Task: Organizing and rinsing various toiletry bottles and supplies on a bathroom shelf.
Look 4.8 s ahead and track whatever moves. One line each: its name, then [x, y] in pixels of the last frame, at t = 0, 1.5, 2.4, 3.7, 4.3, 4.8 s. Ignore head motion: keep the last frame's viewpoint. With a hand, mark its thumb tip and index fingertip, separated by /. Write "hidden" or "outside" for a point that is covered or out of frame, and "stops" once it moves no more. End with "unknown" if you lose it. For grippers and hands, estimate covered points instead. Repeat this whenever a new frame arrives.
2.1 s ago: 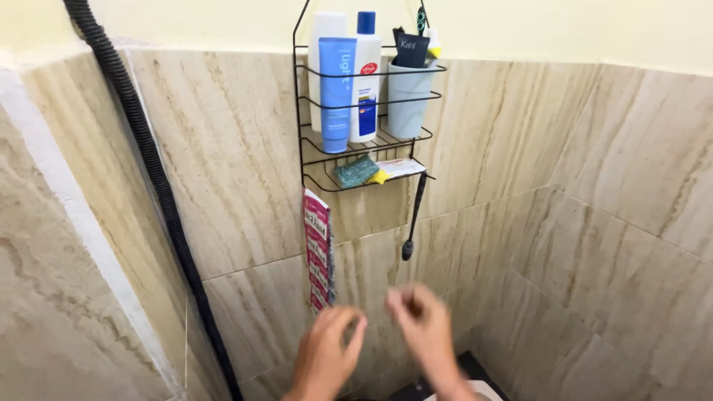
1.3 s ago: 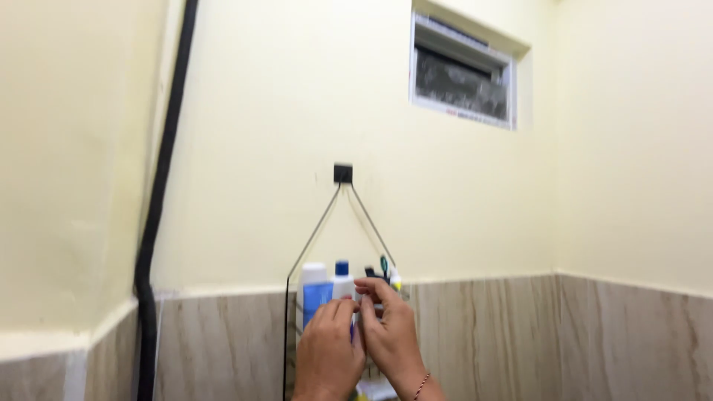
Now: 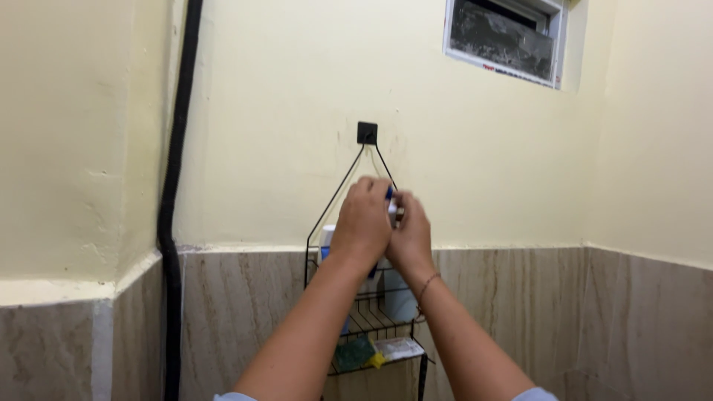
white Lifebuoy soap bottle: [384, 228] outside outside outside outside outside
blue bottle cap: [389, 193] [456, 358] outside outside outside outside
left hand: [385, 203]/[388, 189] outside outside outside outside outside
right hand: [376, 208]/[387, 198] outside/[420, 357] outside outside outside outside

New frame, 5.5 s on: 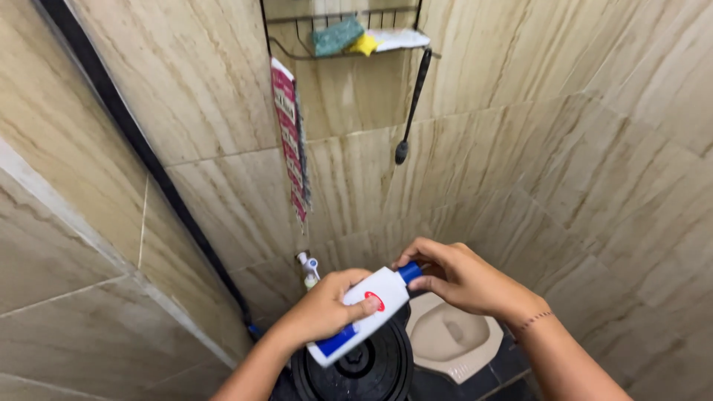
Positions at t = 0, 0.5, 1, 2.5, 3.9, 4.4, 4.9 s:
white Lifebuoy soap bottle: [356, 315] [345, 308] [363, 313] [375, 310] [380, 302] [376, 301] [373, 305]
blue bottle cap: [410, 273] [363, 299] [386, 307] [395, 314] [402, 304] [401, 301] [389, 318]
left hand: [378, 306]/[383, 291] [348, 314]/[349, 296] [363, 321]/[363, 306] [371, 320]/[366, 302] [382, 308]/[379, 295] [376, 307]/[373, 295] [373, 307]/[369, 300]
right hand: [410, 284]/[401, 268] [357, 290]/[367, 305] [385, 315]/[379, 303] [389, 316]/[392, 307] [394, 313]/[392, 292] [395, 301]/[401, 286] [385, 321]/[388, 311]

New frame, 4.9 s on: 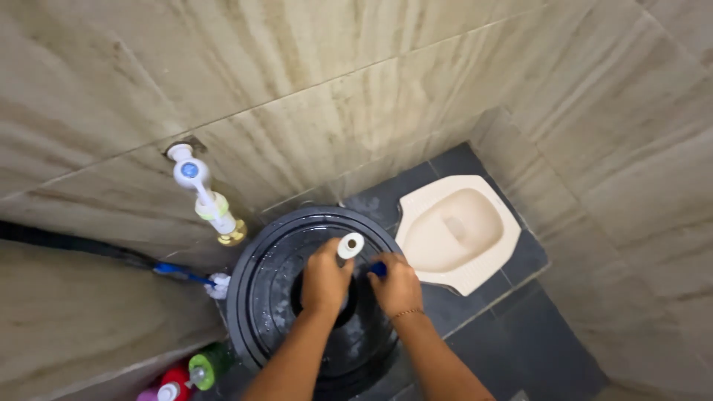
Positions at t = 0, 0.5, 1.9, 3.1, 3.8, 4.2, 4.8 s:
white Lifebuoy soap bottle: [348, 250] [351, 238] hidden [367, 275] [360, 285] stops
blue bottle cap: [378, 270] [368, 268] hidden [396, 312] [378, 305] [369, 304] [355, 322]

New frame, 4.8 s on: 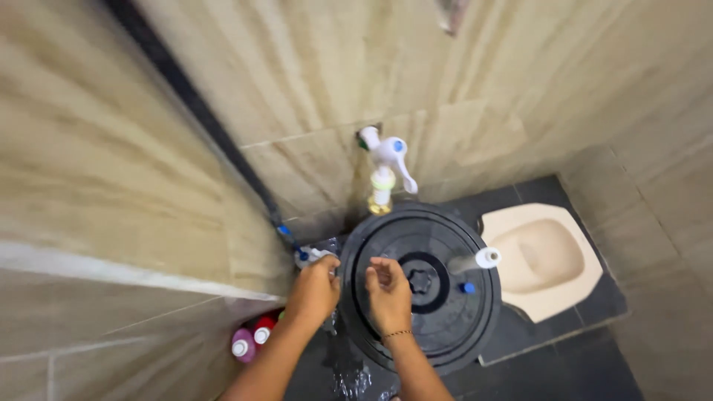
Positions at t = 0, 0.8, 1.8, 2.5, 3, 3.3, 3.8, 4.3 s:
white and blue soap refill pouch: hidden [328, 262] [350, 253] hidden hidden hidden hidden hidden
left hand: [335, 277]/[337, 265] [328, 271]/[332, 253] [378, 231]/[352, 236] unknown
right hand: [369, 269]/[370, 264] [334, 271]/[332, 249] [333, 337]/[362, 240] unknown

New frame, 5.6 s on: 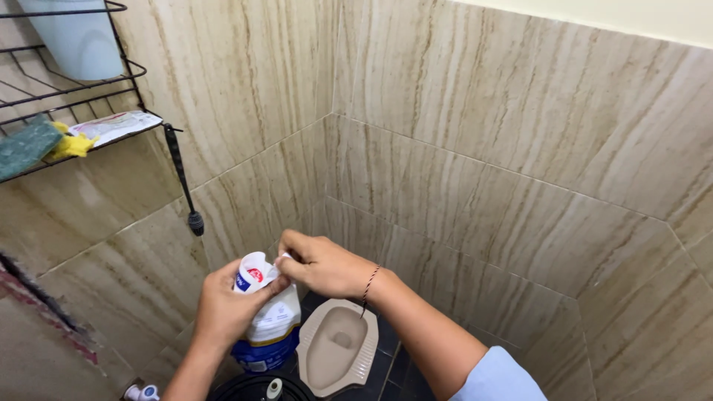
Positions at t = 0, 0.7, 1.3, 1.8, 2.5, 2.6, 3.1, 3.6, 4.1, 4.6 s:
white and blue soap refill pouch: [265, 317] [258, 322] [235, 365] [238, 397] outside [249, 400] [228, 398] stops
left hand: [285, 279]/[274, 269] [276, 293]/[261, 285] [240, 336]/[230, 329] [229, 379]/[226, 373] outside outside outside outside outside outside
right hand: [276, 260]/[287, 263] [285, 270]/[276, 260] [233, 349]/[230, 347] [250, 383]/[245, 384] [263, 367]/[253, 370] [264, 363]/[253, 366] [252, 356]/[243, 356] [261, 359]/[250, 360] stops

